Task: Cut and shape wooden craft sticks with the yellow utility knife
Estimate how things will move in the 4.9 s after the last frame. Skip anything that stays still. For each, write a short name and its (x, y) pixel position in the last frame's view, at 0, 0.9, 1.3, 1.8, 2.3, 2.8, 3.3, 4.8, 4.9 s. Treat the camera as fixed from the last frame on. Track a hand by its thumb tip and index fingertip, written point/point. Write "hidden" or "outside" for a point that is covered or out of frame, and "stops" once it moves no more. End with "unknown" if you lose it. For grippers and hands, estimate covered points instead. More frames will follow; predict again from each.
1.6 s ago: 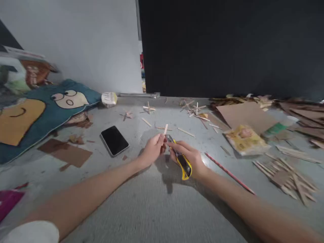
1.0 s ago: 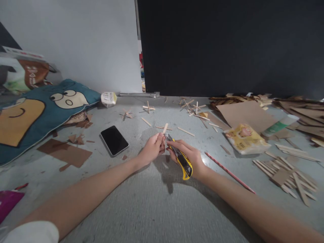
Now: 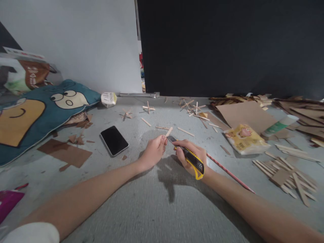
yellow and black utility knife: (191, 159) (185, 164) (186, 157) (193, 148) (197, 137) (194, 133) (192, 134) (199, 133) (198, 133)
wooden craft stick: (168, 134) (163, 131) (164, 131) (171, 139) (170, 147) (170, 147) (170, 146) (169, 144) (168, 143)
left hand: (167, 135)/(164, 147) (164, 132)/(165, 142) (165, 135)/(167, 140) (167, 140)/(164, 146) (167, 144)/(164, 152) (172, 157)/(173, 132) (172, 154)/(172, 131) (165, 147)/(166, 151) (164, 146)/(164, 152)
right hand: (177, 148)/(172, 147) (173, 154)/(170, 146) (174, 148)/(174, 141) (182, 141)/(184, 134) (187, 135)/(182, 136) (184, 132)/(188, 132) (181, 135)/(185, 135) (188, 130)/(190, 132) (188, 130)/(190, 133)

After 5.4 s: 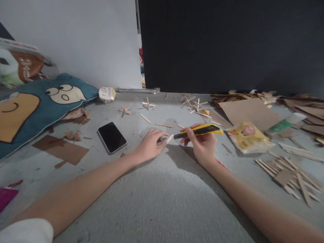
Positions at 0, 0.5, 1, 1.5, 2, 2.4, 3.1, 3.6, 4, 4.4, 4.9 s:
yellow and black utility knife: (199, 131) (198, 130) (193, 133) (193, 132) (192, 132) (189, 132) (196, 134) (192, 134) (191, 135) (189, 136) (188, 136)
left hand: (166, 142)/(169, 140) (168, 144)/(170, 135) (173, 152)/(171, 130) (173, 152)/(171, 132) (172, 153)/(171, 133) (173, 152)/(170, 132) (175, 153)/(169, 133) (174, 153)/(170, 135) (175, 153)/(170, 135) (174, 152)/(170, 136) (172, 149)/(169, 137)
right hand: (188, 129)/(190, 130) (187, 128)/(190, 132) (181, 132)/(182, 137) (180, 133)/(182, 136) (179, 132)/(182, 136) (175, 133)/(179, 136) (181, 133)/(183, 139) (178, 135)/(181, 139) (177, 135)/(181, 139) (175, 137)/(179, 139) (174, 137)/(178, 140)

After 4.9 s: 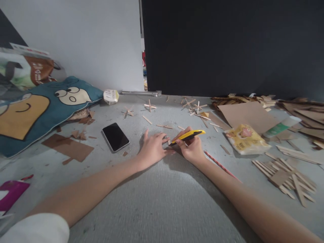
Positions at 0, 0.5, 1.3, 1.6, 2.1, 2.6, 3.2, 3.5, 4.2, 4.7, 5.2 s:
yellow and black utility knife: (187, 136) (190, 139) (189, 137) (188, 136) (187, 137) (187, 139) (185, 136) (179, 132) (186, 135) stops
right hand: (174, 137)/(178, 140) (178, 139)/(180, 140) (176, 138)/(178, 141) (174, 137)/(178, 140) (174, 138)/(177, 140) (173, 138)/(177, 141) (178, 131)/(175, 133) (171, 133)/(172, 135) (182, 118)/(189, 136) (181, 122)/(190, 138) (179, 122)/(189, 138)

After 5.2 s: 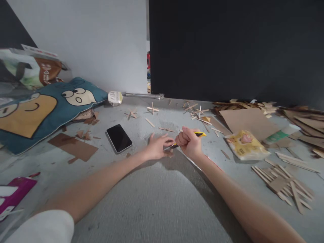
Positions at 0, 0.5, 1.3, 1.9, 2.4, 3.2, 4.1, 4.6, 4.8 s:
yellow and black utility knife: (187, 140) (187, 141) (188, 142) (200, 138) (188, 146) (197, 150) (184, 159) (182, 158) (188, 154)
wooden craft stick: (172, 148) (172, 147) (172, 145) (178, 139) (169, 133) stops
left hand: (174, 157)/(176, 143) (174, 158)/(175, 136) (177, 158)/(172, 130) (179, 148)/(173, 151) (174, 139)/(170, 143) (172, 138)/(168, 138) (171, 138)/(166, 139) (170, 140)/(171, 138) (170, 139)/(170, 138)
right hand: (182, 127)/(191, 142) (180, 128)/(191, 143) (182, 129)/(191, 145) (194, 124)/(200, 143) (171, 141)/(170, 143) (182, 138)/(179, 139) (175, 148)/(168, 138) (174, 148)/(168, 140) (178, 144)/(171, 139)

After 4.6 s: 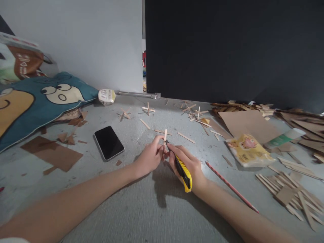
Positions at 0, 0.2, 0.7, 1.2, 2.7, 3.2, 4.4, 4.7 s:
yellow and black utility knife: (181, 169) (188, 163) (193, 153) (185, 161) (187, 161) (190, 153) (179, 160) (193, 160)
right hand: (172, 155)/(165, 146) (176, 151)/(169, 145) (180, 143)/(173, 139) (173, 150)/(167, 143) (173, 150)/(168, 143) (175, 143)/(170, 140) (172, 151)/(171, 152) (182, 147)/(177, 144)

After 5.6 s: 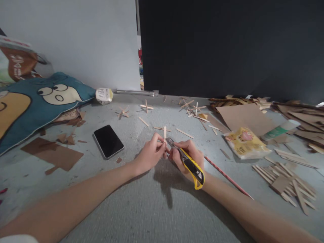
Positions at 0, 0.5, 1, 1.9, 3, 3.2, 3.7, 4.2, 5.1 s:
yellow and black utility knife: (189, 164) (191, 161) (190, 157) (192, 152) (177, 155) (177, 154) (175, 155) (174, 154) (179, 153)
wooden craft stick: (165, 136) (165, 135) (163, 137) (163, 135) (167, 142) (166, 142) (164, 144) (163, 141) (164, 139)
left hand: (168, 142)/(162, 145) (168, 139)/(163, 143) (164, 135)/(162, 143) (165, 135)/(162, 143) (166, 143)/(165, 144) (166, 143)/(165, 144) (164, 143)/(163, 142) (164, 136)/(161, 140) (163, 134)/(164, 144)
right hand: (173, 150)/(175, 148) (174, 148)/(174, 146) (172, 146)/(174, 144) (173, 143)/(176, 142) (172, 143)/(168, 146) (172, 143)/(168, 146) (172, 148)/(168, 150) (170, 144)/(170, 149) (171, 143)/(171, 148)

